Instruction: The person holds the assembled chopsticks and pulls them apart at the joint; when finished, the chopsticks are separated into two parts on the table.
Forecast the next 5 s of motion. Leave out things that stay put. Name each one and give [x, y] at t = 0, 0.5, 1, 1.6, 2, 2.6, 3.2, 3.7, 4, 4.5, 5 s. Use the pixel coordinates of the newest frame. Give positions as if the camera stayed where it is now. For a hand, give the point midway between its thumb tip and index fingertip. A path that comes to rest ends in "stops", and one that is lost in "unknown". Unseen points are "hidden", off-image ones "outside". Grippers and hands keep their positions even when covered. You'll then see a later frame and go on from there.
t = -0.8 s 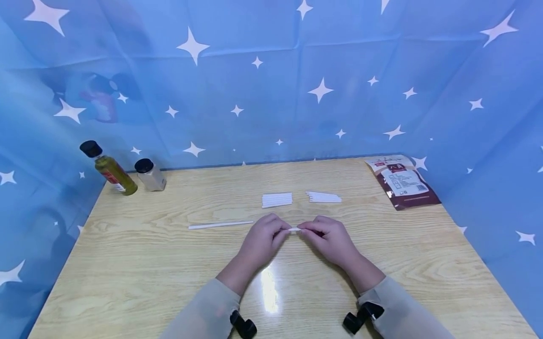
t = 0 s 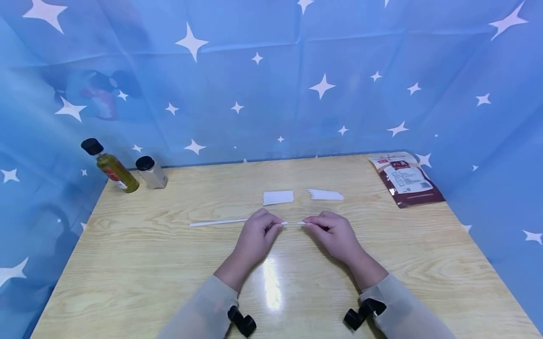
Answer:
white chopstick handle half: [273, 224] [277, 227] [278, 220] [275, 210] [275, 206] [279, 203] stops
white chopstick tip half: [313, 223] [316, 220] [323, 211] [330, 205] [328, 200] [328, 201] [328, 201] [329, 201] [329, 201] hidden hidden
left hand: [291, 228] [294, 228] [290, 220] [286, 209] [286, 206] [289, 203] [290, 202] [292, 205] [291, 204] [287, 210] [276, 214]
right hand: [309, 227] [314, 221] [323, 209] [328, 204] [327, 200] [326, 200] [327, 200] [327, 201] [326, 201] [316, 205] [295, 207]

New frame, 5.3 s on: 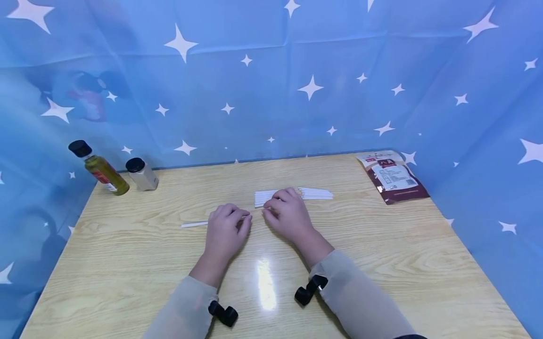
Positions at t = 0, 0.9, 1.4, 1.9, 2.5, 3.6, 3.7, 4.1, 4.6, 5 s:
white chopstick handle half: [197, 224] [202, 222] [202, 221] [204, 220] [210, 220] [245, 213] [250, 213] [266, 213] [278, 213] [278, 216]
white chopstick tip half: hidden [233, 219] [232, 216] [234, 215] [240, 214] [274, 209] [279, 210] [296, 211] [307, 214] [307, 216]
left hand: [255, 216] [218, 221] [217, 219] [216, 218] [224, 218] [257, 213] [262, 214] [278, 214] [290, 215] [291, 217]
right hand: [271, 209] [242, 218] [243, 216] [243, 216] [246, 215] [278, 210] [282, 210] [299, 212] [309, 214] [305, 217]

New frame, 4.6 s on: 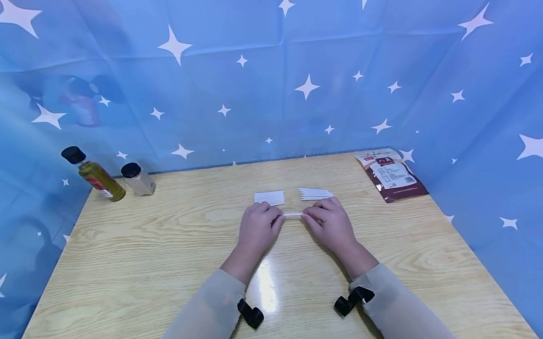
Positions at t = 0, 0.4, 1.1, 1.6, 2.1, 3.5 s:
white chopstick handle half: [277, 215] [277, 217] [277, 221] [276, 221] [263, 219] hidden
left hand: [290, 216] [291, 218] [291, 220] [291, 221] [279, 217] unknown

